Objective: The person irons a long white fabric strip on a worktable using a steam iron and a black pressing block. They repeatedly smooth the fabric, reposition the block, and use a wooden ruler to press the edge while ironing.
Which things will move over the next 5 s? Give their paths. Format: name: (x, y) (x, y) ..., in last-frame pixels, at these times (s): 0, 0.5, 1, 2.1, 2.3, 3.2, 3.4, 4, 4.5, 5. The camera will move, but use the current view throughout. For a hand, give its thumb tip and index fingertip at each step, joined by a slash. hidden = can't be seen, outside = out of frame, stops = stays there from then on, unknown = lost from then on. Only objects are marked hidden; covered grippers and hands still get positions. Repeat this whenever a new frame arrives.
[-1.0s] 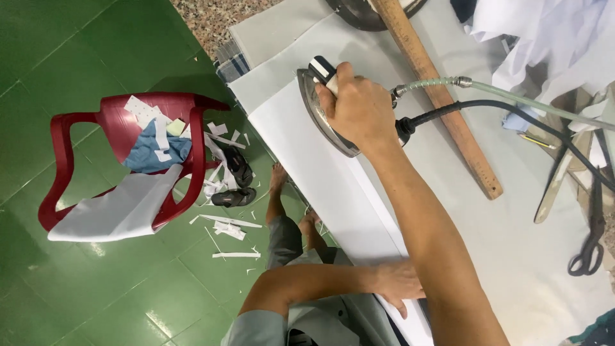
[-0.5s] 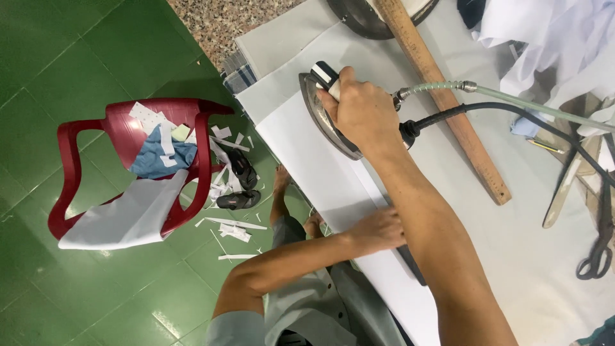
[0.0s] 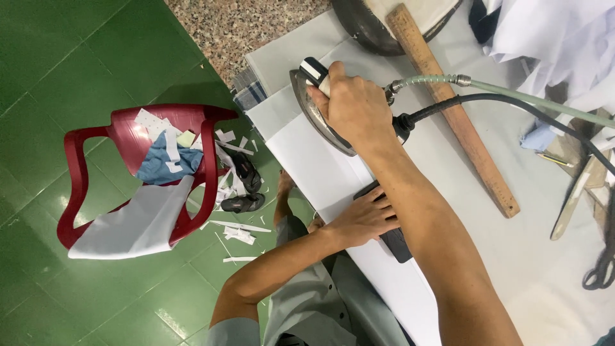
steam iron: (337, 112) (330, 103) (330, 102) (336, 104) (338, 102) (457, 321) outside outside outside outside
black pressing block: (386, 223) (386, 222) (386, 221) (247, 180) (215, 156) (425, 255) (456, 303) outside outside (432, 257)
left hand: (378, 227)/(405, 218) (380, 242)/(408, 218) (379, 241)/(408, 219) (240, 197)/(234, 174) (204, 166)/(201, 155) (384, 241)/(413, 236) (410, 283)/(441, 276) (442, 333)/(473, 325) outside (382, 238)/(412, 214)
right hand: (309, 89)/(339, 82) (301, 78)/(331, 69) (300, 79)/(331, 68) (301, 89)/(328, 74) (300, 90)/(325, 76) (440, 320)/(456, 307) outside/(481, 341) outside outside outside

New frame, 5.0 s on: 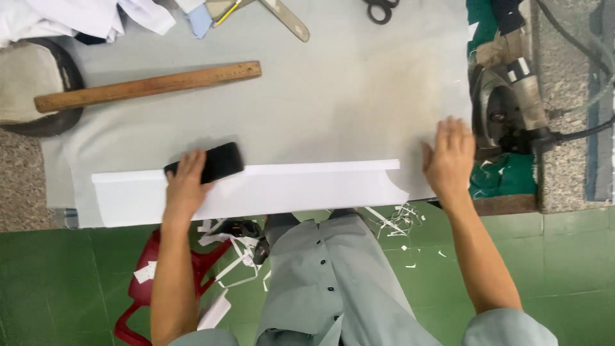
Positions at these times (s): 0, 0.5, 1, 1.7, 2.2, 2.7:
black pressing block: (205, 164) (64, 152) (44, 157) stops
long white fabric strip: (252, 191) (269, 190) (273, 189) (282, 185) (287, 183) (267, 52)
left hand: (211, 185)/(203, 151) (93, 167)/(67, 150) (168, 167)/(153, 146) (186, 182)/(177, 155) (106, 175)/(105, 169) outside
right hand: (423, 141)/(440, 123) (351, 170)/(356, 154) (387, 176)/(387, 170) (395, 167)/(396, 164) (415, 158)/(416, 153) (489, 70)/(478, 56)

